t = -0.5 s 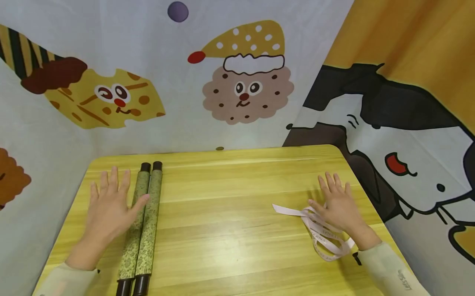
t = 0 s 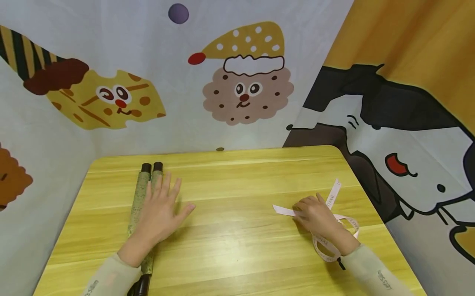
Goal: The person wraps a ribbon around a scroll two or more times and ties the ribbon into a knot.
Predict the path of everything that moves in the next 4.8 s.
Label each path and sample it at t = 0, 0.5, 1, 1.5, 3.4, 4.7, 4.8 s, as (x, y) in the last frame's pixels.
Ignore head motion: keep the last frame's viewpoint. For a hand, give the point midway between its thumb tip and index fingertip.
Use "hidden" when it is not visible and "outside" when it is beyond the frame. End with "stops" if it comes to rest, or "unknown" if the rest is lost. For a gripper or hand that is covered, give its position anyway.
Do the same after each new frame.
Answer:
green patterned scroll: (140, 224) (140, 224) (140, 224) (140, 224) (140, 224) (146, 221) (150, 220)
pale pink ribbon: (329, 225) (328, 220) (320, 223) (316, 223) (267, 218) stops
left hand: (186, 192) (219, 208) (243, 222) (223, 225) (157, 204) (153, 215) (156, 211)
right hand: (295, 214) (282, 217) (252, 223) (254, 222) (272, 219) (268, 219) (266, 219)

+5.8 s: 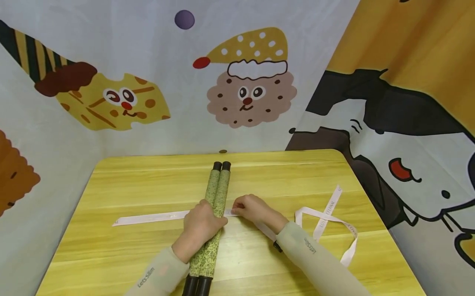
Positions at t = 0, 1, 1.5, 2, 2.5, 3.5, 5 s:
green patterned scroll: (211, 222) (220, 225) (227, 224) stops
pale pink ribbon: (263, 228) (249, 216) (250, 216) (248, 213) (255, 223) (254, 217) (245, 217)
left hand: (217, 216) (225, 219) (227, 214) (200, 213) (183, 218) unknown
right hand: (233, 213) (243, 231) (233, 235) (250, 225) (264, 227) (269, 221) (270, 218)

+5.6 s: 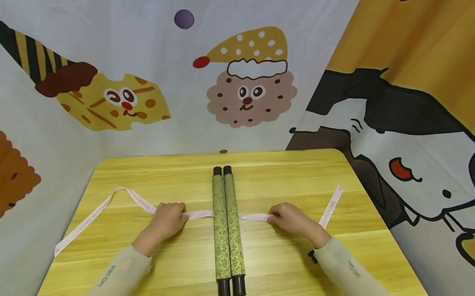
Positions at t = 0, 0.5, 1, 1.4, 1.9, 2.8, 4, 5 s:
pale pink ribbon: (243, 216) (242, 216) (242, 215) (243, 215) (244, 212) (235, 204) (229, 198) (227, 196)
left hand: (188, 218) (193, 220) (204, 213) (210, 209) (224, 199) (239, 199) (231, 198) (223, 191)
right hand: (269, 221) (272, 216) (271, 210) (268, 205) (255, 203) (237, 200) (231, 200) (231, 205)

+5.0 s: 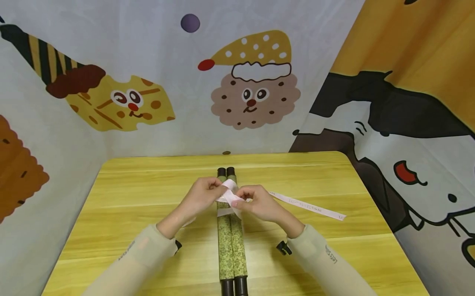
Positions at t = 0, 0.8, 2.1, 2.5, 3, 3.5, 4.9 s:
left hand: (226, 191) (229, 196) (233, 188) (235, 198) (236, 204) (234, 201) (231, 201)
right hand: (234, 205) (234, 201) (234, 204) (232, 197) (232, 193) (231, 200) (226, 199)

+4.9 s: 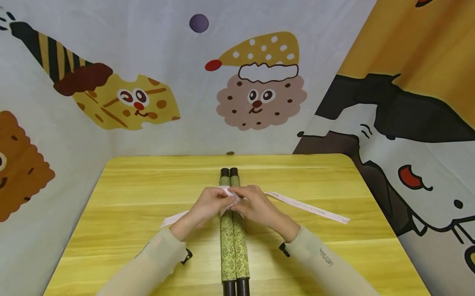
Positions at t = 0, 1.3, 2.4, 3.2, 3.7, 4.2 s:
pale pink ribbon: (233, 197) (230, 195) (230, 196) (231, 200) (233, 205) (233, 207)
left hand: (235, 202) (231, 203) (237, 208) (229, 209) (224, 207) (217, 209)
right hand: (230, 200) (234, 201) (235, 201) (238, 201) (240, 202) (247, 204)

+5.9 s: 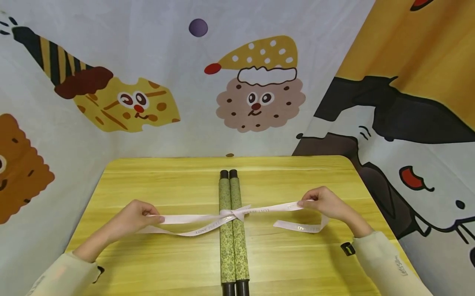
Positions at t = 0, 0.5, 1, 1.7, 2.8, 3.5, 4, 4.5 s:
left hand: (163, 222) (145, 232) (132, 233) (136, 241) (180, 216) (219, 227) (213, 219) (219, 205)
right hand: (302, 206) (315, 209) (324, 211) (319, 216) (292, 207) (255, 213) (258, 219) (257, 220)

